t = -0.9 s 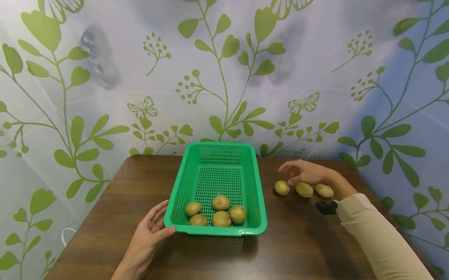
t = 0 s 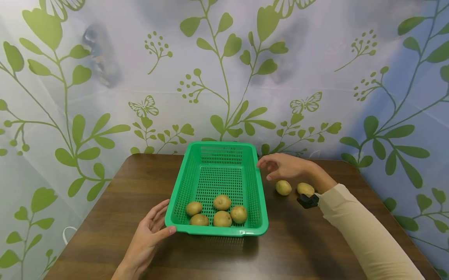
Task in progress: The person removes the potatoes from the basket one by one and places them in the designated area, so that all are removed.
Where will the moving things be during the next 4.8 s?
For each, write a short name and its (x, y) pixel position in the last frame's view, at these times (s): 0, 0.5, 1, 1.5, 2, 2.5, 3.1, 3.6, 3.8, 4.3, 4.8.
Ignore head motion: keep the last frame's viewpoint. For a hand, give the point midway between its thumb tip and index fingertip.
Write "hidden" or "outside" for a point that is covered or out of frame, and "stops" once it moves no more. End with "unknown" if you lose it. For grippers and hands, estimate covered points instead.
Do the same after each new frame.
yellow potato: (222, 203) (222, 203) (222, 203) (222, 203) (222, 203) (223, 204) (225, 200) (230, 196) (233, 194) (240, 187) (249, 182)
right hand: (265, 173) (244, 171) (224, 175) (215, 190) (218, 201) (222, 208) (225, 204) (230, 200) (232, 197) (240, 191) (249, 185)

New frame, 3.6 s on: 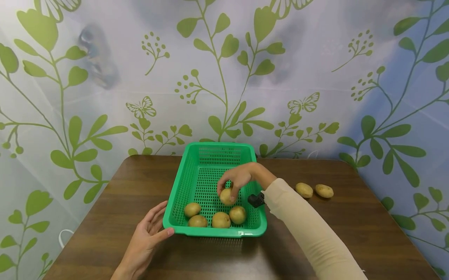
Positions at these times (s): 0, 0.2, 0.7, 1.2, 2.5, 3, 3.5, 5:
yellow potato: (228, 197) (231, 195) (238, 188) (247, 182) (293, 179) (306, 180) (321, 181) (344, 192)
right hand: (228, 201) (230, 198) (238, 192) (247, 186) (292, 182) (305, 181) (320, 181) (343, 191)

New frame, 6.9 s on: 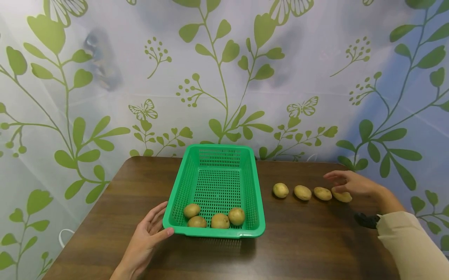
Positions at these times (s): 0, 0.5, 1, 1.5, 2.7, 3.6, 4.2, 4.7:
right hand: (331, 184) (316, 182) (305, 183) (294, 184) (266, 180) (231, 180) (211, 188) (196, 197)

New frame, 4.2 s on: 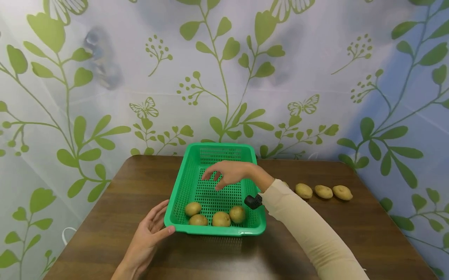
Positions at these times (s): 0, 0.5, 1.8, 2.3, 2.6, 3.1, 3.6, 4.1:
yellow potato: (193, 208) (193, 208) (194, 204) (196, 203) (200, 201) (210, 196) (223, 190) (242, 186)
right hand: (212, 186) (197, 195) (196, 206) (199, 206) (204, 203) (213, 198) (227, 193) (245, 188)

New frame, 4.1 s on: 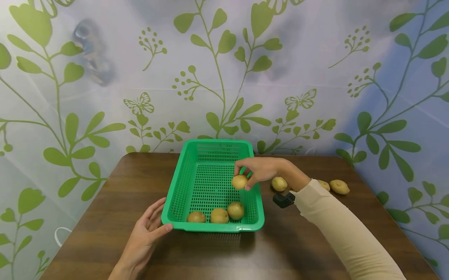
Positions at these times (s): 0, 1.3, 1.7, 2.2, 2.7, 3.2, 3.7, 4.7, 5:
yellow potato: (240, 182) (281, 189) (284, 198) stops
right hand: (243, 185) (285, 192) (288, 202) (287, 204) (289, 205) (283, 195) (269, 185) (249, 180) (238, 180)

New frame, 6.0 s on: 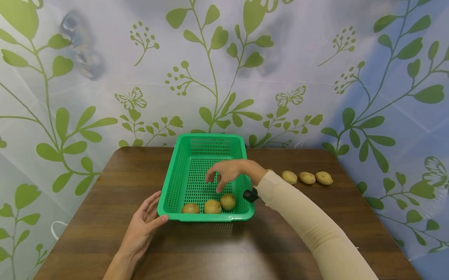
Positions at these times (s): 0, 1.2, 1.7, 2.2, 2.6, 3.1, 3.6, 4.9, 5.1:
yellow potato: (228, 201) (228, 203) (225, 197) (223, 193) (227, 189) (235, 183) (242, 179) (268, 180) (275, 181)
right hand: (214, 189) (227, 206) (227, 201) (225, 197) (228, 192) (236, 186) (244, 182) (270, 182) (276, 183)

